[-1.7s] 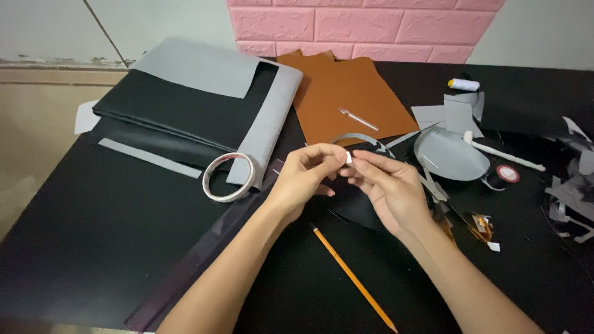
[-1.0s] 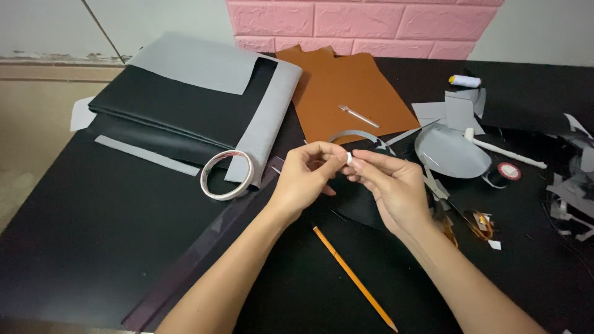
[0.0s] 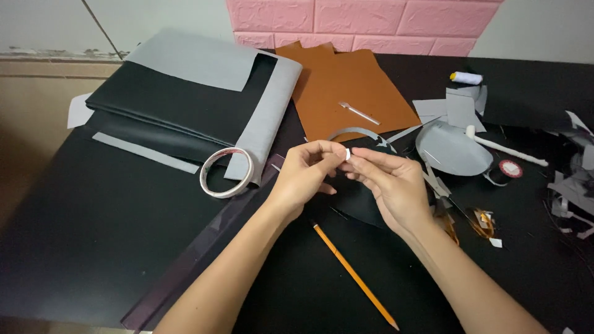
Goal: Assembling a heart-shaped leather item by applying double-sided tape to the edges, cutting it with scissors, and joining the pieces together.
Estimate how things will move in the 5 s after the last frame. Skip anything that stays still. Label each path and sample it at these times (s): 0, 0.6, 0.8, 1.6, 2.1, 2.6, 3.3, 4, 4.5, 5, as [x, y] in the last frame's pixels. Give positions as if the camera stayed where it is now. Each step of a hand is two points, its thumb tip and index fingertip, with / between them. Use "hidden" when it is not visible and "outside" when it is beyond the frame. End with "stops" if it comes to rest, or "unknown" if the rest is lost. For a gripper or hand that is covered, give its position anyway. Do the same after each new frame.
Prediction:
tiny black and grey leather cutout: [348, 155] [349, 157] [349, 157] [355, 153] [355, 154] [352, 153] [351, 156] [368, 146] [356, 148] [352, 155]
left hand: [345, 154]/[347, 154] [347, 156]/[348, 157] [345, 155]/[346, 156] [350, 160]/[353, 154] [349, 162]/[353, 153] [346, 160]/[351, 156] [344, 163]/[348, 159] [365, 152]/[370, 153] [495, 188]/[529, 154] [289, 116]/[291, 129]
right hand: [353, 162]/[352, 148] [352, 164]/[352, 150] [353, 162]/[353, 148] [357, 160]/[360, 145] [356, 160]/[357, 144] [352, 163]/[354, 145] [349, 162]/[354, 147] [359, 160]/[362, 147] [429, 147]/[367, 147] [357, 159]/[357, 145]

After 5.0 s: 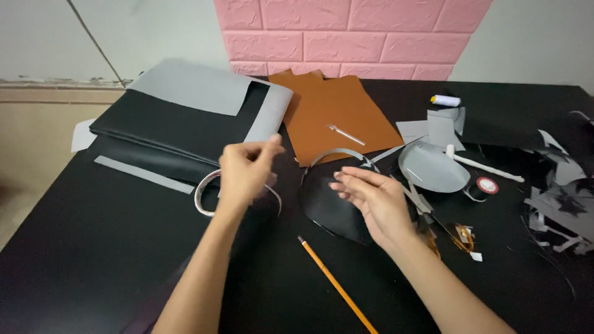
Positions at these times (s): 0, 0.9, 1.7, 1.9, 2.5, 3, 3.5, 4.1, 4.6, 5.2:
left hand: [278, 140]/[280, 152] [325, 174]/[330, 166] [334, 179]/[333, 173] [334, 178]/[333, 173] [337, 189]/[342, 179] [332, 176]/[331, 173] [339, 186]/[344, 178] [333, 179]/[337, 175] [328, 174]/[336, 167] [335, 180]/[338, 173]
right hand: [342, 179]/[343, 166] [336, 186]/[336, 170] [333, 185]/[332, 175] [332, 183]/[332, 174] [343, 188]/[339, 165] [338, 184]/[334, 171] [344, 189]/[339, 164] [337, 180]/[334, 171] [344, 173]/[344, 166] [340, 176]/[334, 173]

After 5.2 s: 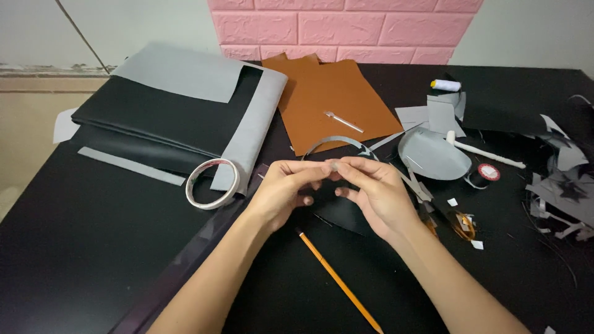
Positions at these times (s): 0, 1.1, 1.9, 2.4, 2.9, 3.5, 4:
right hand: [338, 164]/[332, 161] [340, 166]/[334, 161] [329, 173]/[329, 162] [339, 168]/[336, 160] [338, 162]/[328, 160] [341, 168]/[332, 166] [336, 174]/[330, 172]

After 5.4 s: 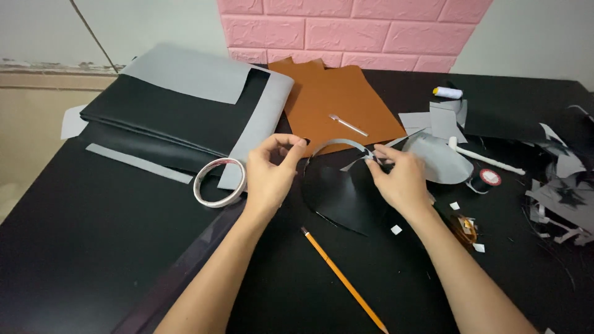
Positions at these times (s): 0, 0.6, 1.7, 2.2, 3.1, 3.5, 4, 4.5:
heart-shaped black leather bag with strap: [348, 194] [347, 199] [344, 234] stops
tiny black and grey leather cutout: [306, 142] [314, 149] [333, 164] [334, 165] [334, 167] [335, 166] [338, 171] [336, 171]
left hand: [303, 145]/[302, 145] [309, 150]/[309, 149] [329, 164]/[325, 166] [328, 164]/[324, 167] [328, 165]/[324, 168] [326, 151]/[321, 144] [332, 175]/[335, 165] [329, 166]/[337, 170]
right hand: [369, 162]/[373, 146] [377, 168]/[373, 163] [355, 169]/[342, 159] [355, 172]/[341, 162] [350, 171]/[338, 162] [346, 173]/[339, 164] [344, 169]/[337, 163] [347, 176]/[341, 170]

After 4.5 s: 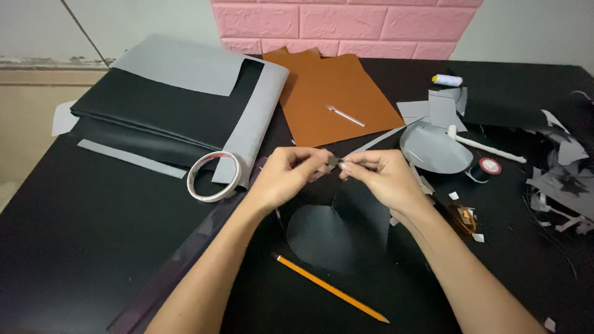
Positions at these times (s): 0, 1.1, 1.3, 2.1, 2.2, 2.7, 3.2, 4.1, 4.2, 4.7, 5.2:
heart-shaped black leather bag with strap: [342, 225] [332, 184] [331, 175] [326, 171] [320, 169] [351, 146] [358, 153] [337, 144] [344, 144] [349, 166] [360, 183]
left hand: [326, 157]/[335, 161] [240, 116]/[290, 87] [215, 103]/[274, 72] [289, 43]/[332, 42] [282, 24]/[332, 37] outside outside/[415, 7] [196, 47]/[244, 6] [227, 72]/[260, 60] [334, 183]/[327, 176] [332, 180]/[338, 152]
right hand: [345, 167]/[339, 161] [372, 137]/[357, 121] [373, 152]/[350, 127] [352, 169]/[347, 152] [359, 169]/[348, 151] [421, 131]/[349, 118] [454, 153]/[333, 140] [324, 221]/[351, 125] [318, 224]/[374, 112] [334, 204]/[385, 121] [347, 180]/[378, 120]

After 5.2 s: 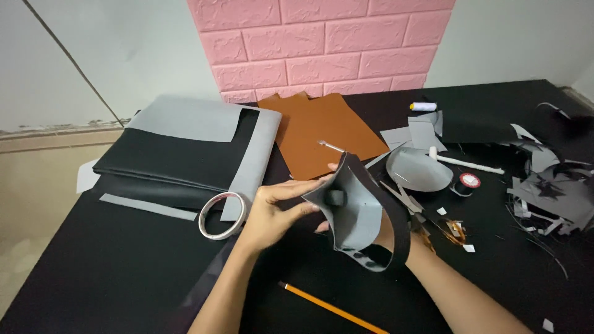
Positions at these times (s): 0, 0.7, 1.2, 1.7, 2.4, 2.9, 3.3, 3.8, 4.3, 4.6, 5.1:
heart-shaped black leather bag with strap: [351, 208] [341, 196] [334, 209] [330, 218] [344, 202] [338, 197] [342, 190] [338, 180] [321, 188] [332, 213] [329, 210]
left hand: [325, 208]/[327, 183] [310, 197]/[306, 200] [320, 216]/[303, 225] [317, 242]/[314, 245] [319, 193]/[331, 188] [315, 200]/[329, 195] [304, 180]/[288, 152] [317, 185]/[312, 166] [297, 177]/[303, 170] [316, 189]/[323, 184] [314, 192]/[322, 190]
right hand: [340, 207]/[361, 151] [345, 192]/[347, 161] [333, 224]/[339, 167] [332, 212]/[325, 172] [338, 189]/[347, 158] [336, 204]/[338, 161] [328, 212]/[329, 173] [318, 230]/[328, 200] [389, 162]/[348, 150] [356, 161]/[355, 154] [356, 158]/[356, 150]

